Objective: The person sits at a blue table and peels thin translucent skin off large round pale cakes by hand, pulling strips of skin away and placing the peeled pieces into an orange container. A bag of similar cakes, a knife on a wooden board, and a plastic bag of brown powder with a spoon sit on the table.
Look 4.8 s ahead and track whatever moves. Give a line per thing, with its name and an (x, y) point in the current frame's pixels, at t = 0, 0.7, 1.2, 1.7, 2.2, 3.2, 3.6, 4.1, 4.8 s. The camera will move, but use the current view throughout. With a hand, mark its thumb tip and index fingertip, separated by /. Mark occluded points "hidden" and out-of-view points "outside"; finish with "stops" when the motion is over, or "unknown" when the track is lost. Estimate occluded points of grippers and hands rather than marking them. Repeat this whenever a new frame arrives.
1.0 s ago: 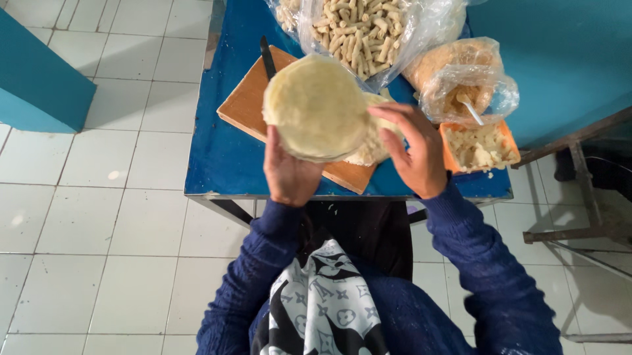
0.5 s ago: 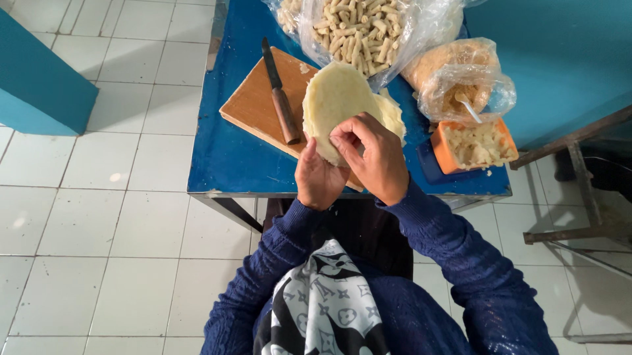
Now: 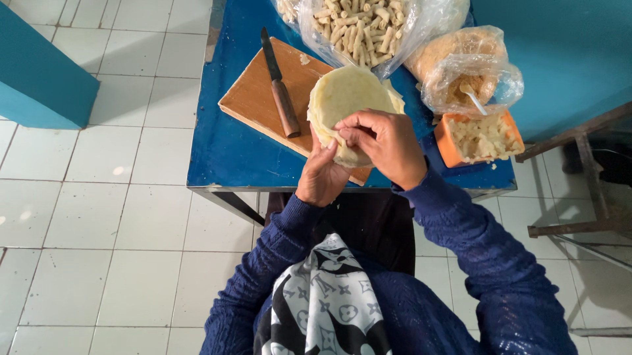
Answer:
left hand: (330, 140)/(330, 109) (317, 132)/(348, 117) (310, 127)/(346, 114) (298, 119)/(337, 106) (317, 140)/(334, 110) (345, 155)/(342, 111) (335, 139)/(340, 111) (351, 160)/(334, 99) (339, 147)/(301, 92)
right hand: (341, 132)/(341, 127) (347, 145)/(351, 140) (354, 151)/(357, 148) (380, 164)/(373, 143) (378, 141)/(381, 136) (368, 131)/(370, 131) (364, 143)/(354, 134) (361, 148)/(353, 131) (362, 133)/(354, 122)

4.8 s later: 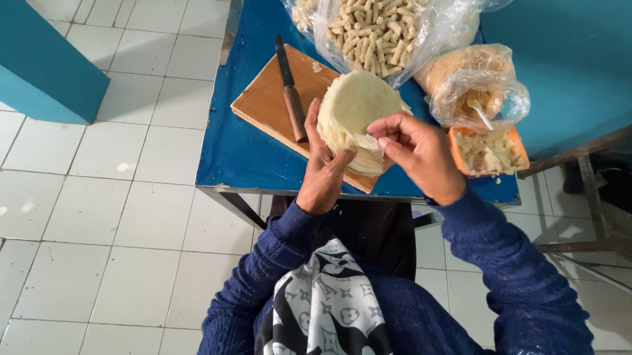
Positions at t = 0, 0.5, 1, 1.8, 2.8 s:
stack of round pale wrappers: (359, 118) (357, 119) (344, 116) (345, 120) (327, 114)
single thin translucent wrapper: (363, 133) (368, 137) (373, 136) (374, 126) (378, 127)
left hand: (354, 153)/(318, 97) (348, 152)/(332, 100) (342, 132)/(344, 112) (341, 130)/(341, 115) (316, 128)/(315, 102)
right hand: (378, 141)/(371, 129) (376, 125)/(378, 127) (395, 126)/(391, 122) (382, 116)/(386, 113) (400, 117)/(385, 104)

